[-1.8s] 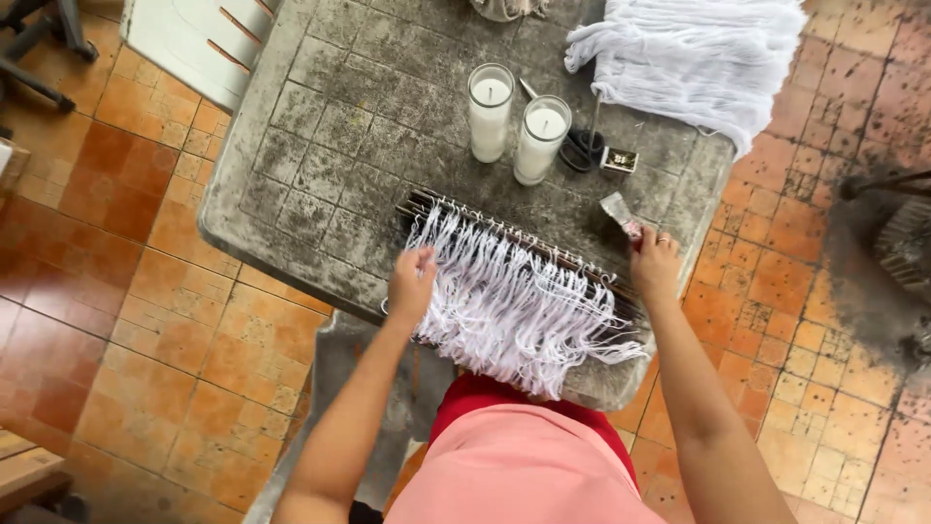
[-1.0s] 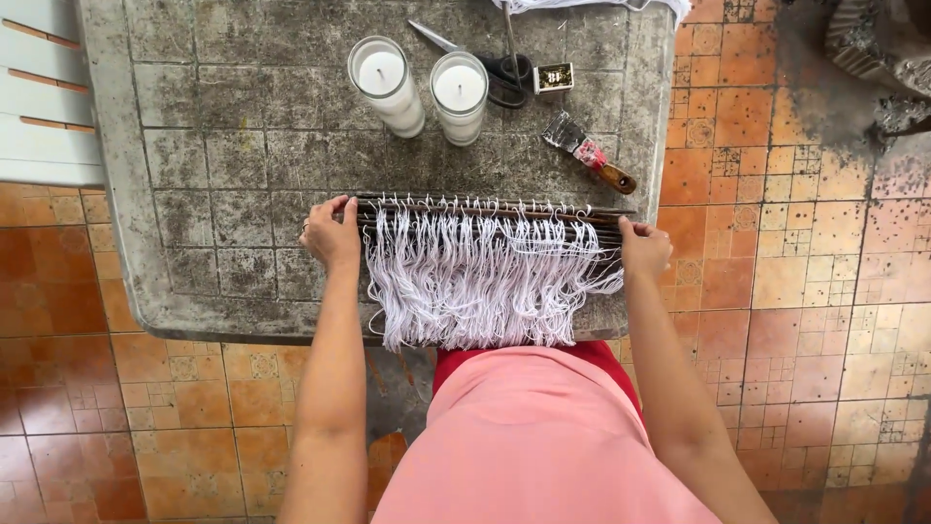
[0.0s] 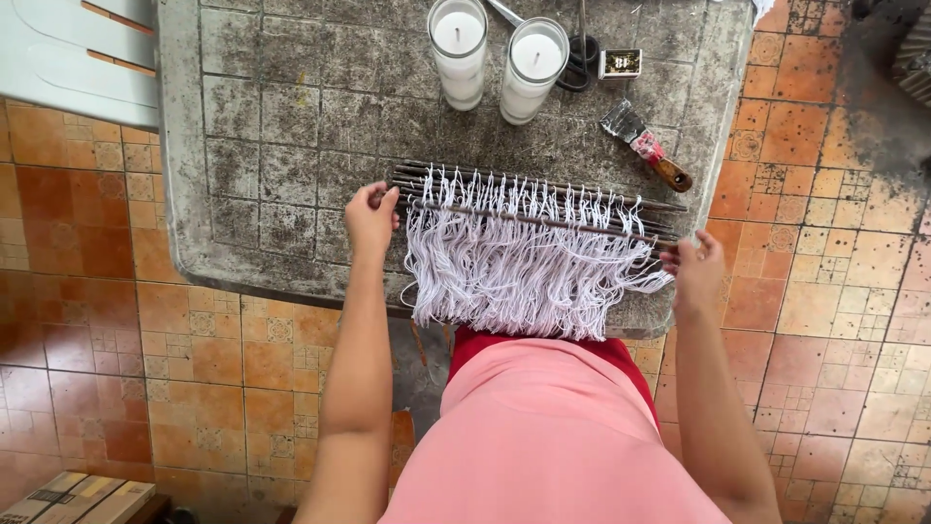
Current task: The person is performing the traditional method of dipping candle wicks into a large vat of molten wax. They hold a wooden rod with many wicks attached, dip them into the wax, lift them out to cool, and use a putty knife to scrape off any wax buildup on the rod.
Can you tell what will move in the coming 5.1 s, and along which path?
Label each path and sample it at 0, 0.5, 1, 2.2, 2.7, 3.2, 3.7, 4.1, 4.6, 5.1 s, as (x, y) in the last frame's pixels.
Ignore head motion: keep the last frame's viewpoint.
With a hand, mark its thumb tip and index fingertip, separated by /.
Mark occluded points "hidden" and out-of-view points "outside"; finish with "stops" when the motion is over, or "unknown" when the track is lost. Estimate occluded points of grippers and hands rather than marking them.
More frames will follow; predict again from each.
bundle of wooden rods with white wicks: (535, 218) (534, 196) (541, 191) (541, 193) (539, 195) (541, 193) (533, 216) (537, 226) (551, 215) (541, 208)
left hand: (394, 191)/(385, 190) (406, 167)/(394, 162) (414, 166)/(405, 170) (393, 156)/(390, 165) (402, 164)/(396, 161) (401, 159)/(398, 159) (375, 186)/(374, 192) (388, 195)/(388, 218) (393, 181)/(393, 217) (378, 190)/(378, 229)
right hand: (685, 243)/(700, 235) (677, 219)/(696, 208) (678, 212)/(679, 210) (687, 218)/(698, 222) (678, 219)/(692, 211) (687, 211)/(696, 210) (691, 224)/(698, 225) (698, 226)/(706, 224) (705, 217)/(712, 215) (676, 173)/(694, 160)

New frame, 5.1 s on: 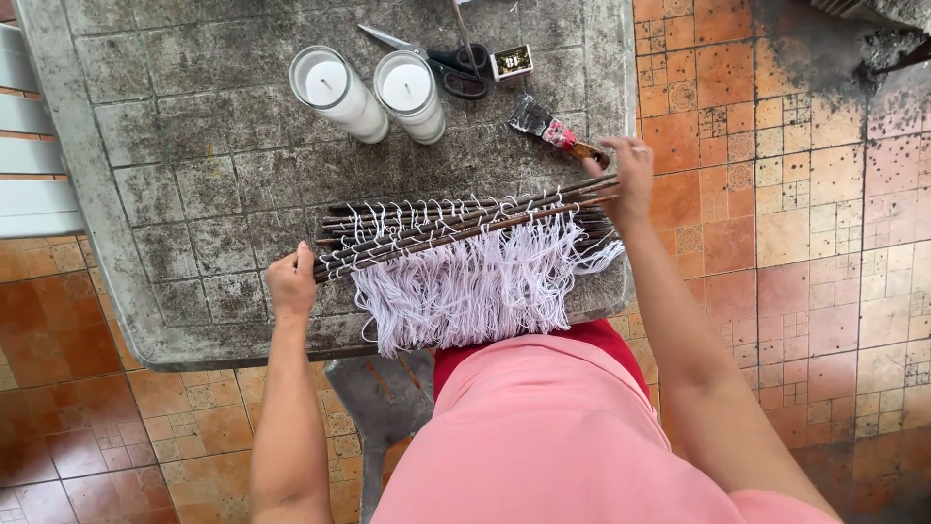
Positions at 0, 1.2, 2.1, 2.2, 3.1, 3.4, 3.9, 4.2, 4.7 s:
putty knife with red and wooden handle: (560, 135) outside outside outside outside outside outside outside outside
bundle of wooden rods with white wicks: (465, 227) outside outside outside outside outside outside outside outside
left hand: (304, 247)/(313, 284) outside/(918, 220) unknown
right hand: (587, 163)/(600, 147) outside outside outside outside outside outside outside outside

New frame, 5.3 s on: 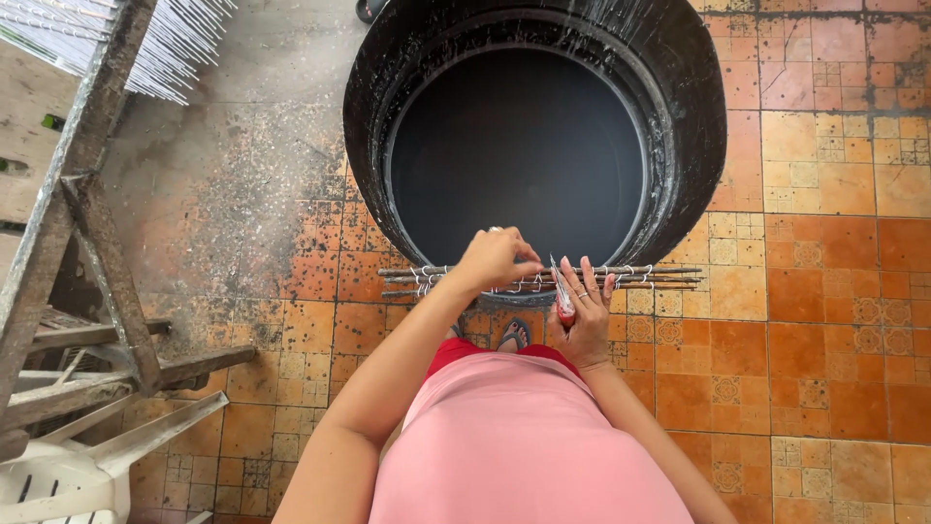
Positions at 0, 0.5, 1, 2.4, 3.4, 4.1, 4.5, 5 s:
putty knife with red and wooden handle: (563, 297) (557, 306) (559, 298) (602, 264) (604, 268) (604, 256) (605, 248) (603, 241)
bundle of wooden rods with white wicks: (540, 279) (542, 286) (529, 272) (535, 240) (544, 244) (548, 239) (547, 233) (545, 230)
single wooden rod with white wicks: hidden (541, 275) (539, 99) (515, 177) (534, 166) (534, 165) (551, 151) (544, 151)
left hand: (536, 267)/(532, 262) (506, 278)/(505, 271) (504, 106)/(502, 103) (492, 184)/(491, 178) (501, 175)/(500, 169) (504, 173)/(504, 167) (517, 161)/(515, 154) (507, 161)/(505, 156)
right hand: (553, 306)/(551, 268) (554, 313)/(554, 276) (548, 293)/(546, 262) (574, 263)/(574, 241) (578, 266)/(579, 246) (578, 254)/(579, 235) (580, 244)/(579, 227) (578, 240)/(577, 220)

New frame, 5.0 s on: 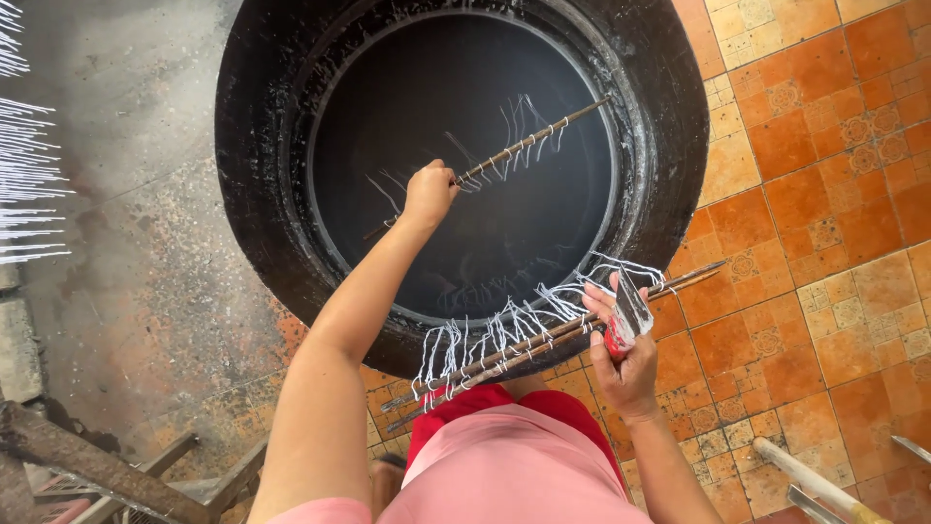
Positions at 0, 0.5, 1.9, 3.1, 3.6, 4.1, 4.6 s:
putty knife with red and wooden handle: (623, 323) (618, 323) (619, 307) (605, 122) (593, 156) (601, 160) (617, 176)
bundle of wooden rods with white wicks: (550, 339) (553, 338) (562, 327) (537, 367) stops
single wooden rod with white wicks: (492, 162) (492, 178) (490, 165) (433, 183) (441, 206) (438, 217) (448, 220)
left hand: (455, 190)/(450, 185) (463, 199)/(457, 195) (462, 185)/(457, 181) (425, 203)/(411, 176) (506, 204)/(498, 182) (433, 243)/(424, 222) (440, 241)/(435, 235)
right hand: (592, 331)/(580, 302) (590, 329)/(579, 302) (588, 313)/(578, 288) (606, 171)/(612, 150) (600, 206)/(604, 182) (613, 211)/(617, 186) (624, 227)/(628, 196)

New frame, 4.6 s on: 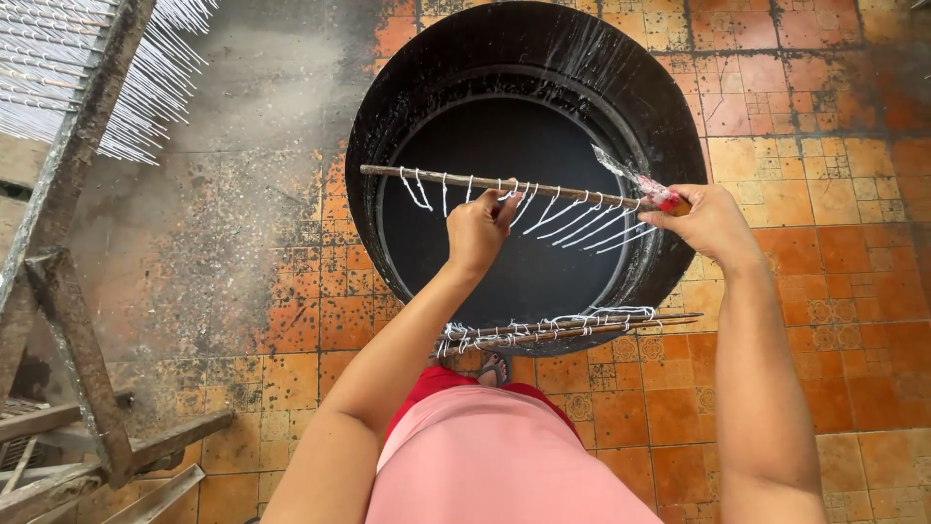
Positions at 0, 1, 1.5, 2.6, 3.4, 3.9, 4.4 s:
putty knife with red and wooden handle: (649, 186) (655, 194) (654, 195) (669, 202) (667, 210) (608, 216) (689, 244)
single wooden rod with white wicks: (524, 186) (533, 196) (531, 195) (537, 199) (548, 222) (580, 224) (604, 191)
left hand: (513, 199)/(508, 197) (477, 215)/(485, 181) (433, 212)/(428, 173) (399, 188)/(399, 167) (407, 188)/(414, 191) (416, 191)/(424, 194) (413, 183)/(421, 186)
right hand: (646, 222)/(652, 205) (647, 225)/(655, 213) (644, 228)/(651, 215) (658, 233)/(661, 219) (658, 239)/(662, 206) (616, 242)/(627, 225) (635, 223)/(650, 219)

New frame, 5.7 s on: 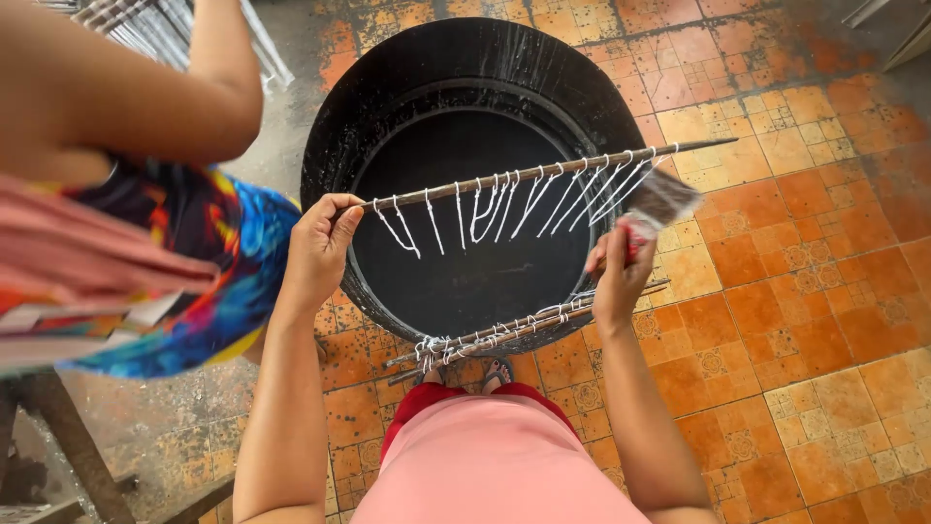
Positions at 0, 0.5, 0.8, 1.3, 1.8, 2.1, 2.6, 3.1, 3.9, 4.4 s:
putty knife with red and wooden handle: (642, 224) (615, 212) (601, 206) (574, 226) (522, 174) (511, 212) (514, 206) (460, 231) (422, 234) (430, 266)
single wooden rod with white wicks: (535, 172) (532, 136) (529, 123) (506, 68) (506, 99) (510, 86) (495, 85) (500, 86) (506, 78) (529, 74)
left hand: (354, 208)/(365, 210) (327, 195)/(338, 199) (315, 187)/(325, 190) (290, 145)/(303, 152) (312, 175)/(325, 181) (304, 169)/(316, 174) (298, 176)/(310, 181) (296, 184)/(310, 190) (317, 182)/(330, 185) (331, 179)/(343, 181)
right hand: (613, 229)/(613, 219) (608, 227)/(615, 231) (597, 216)/(607, 223) (572, 238)/(584, 244) (526, 200)/(538, 199) (515, 226)/(527, 229) (518, 232)/(527, 222) (467, 247)/(478, 244) (433, 254)/(443, 245) (436, 281)/(451, 277)

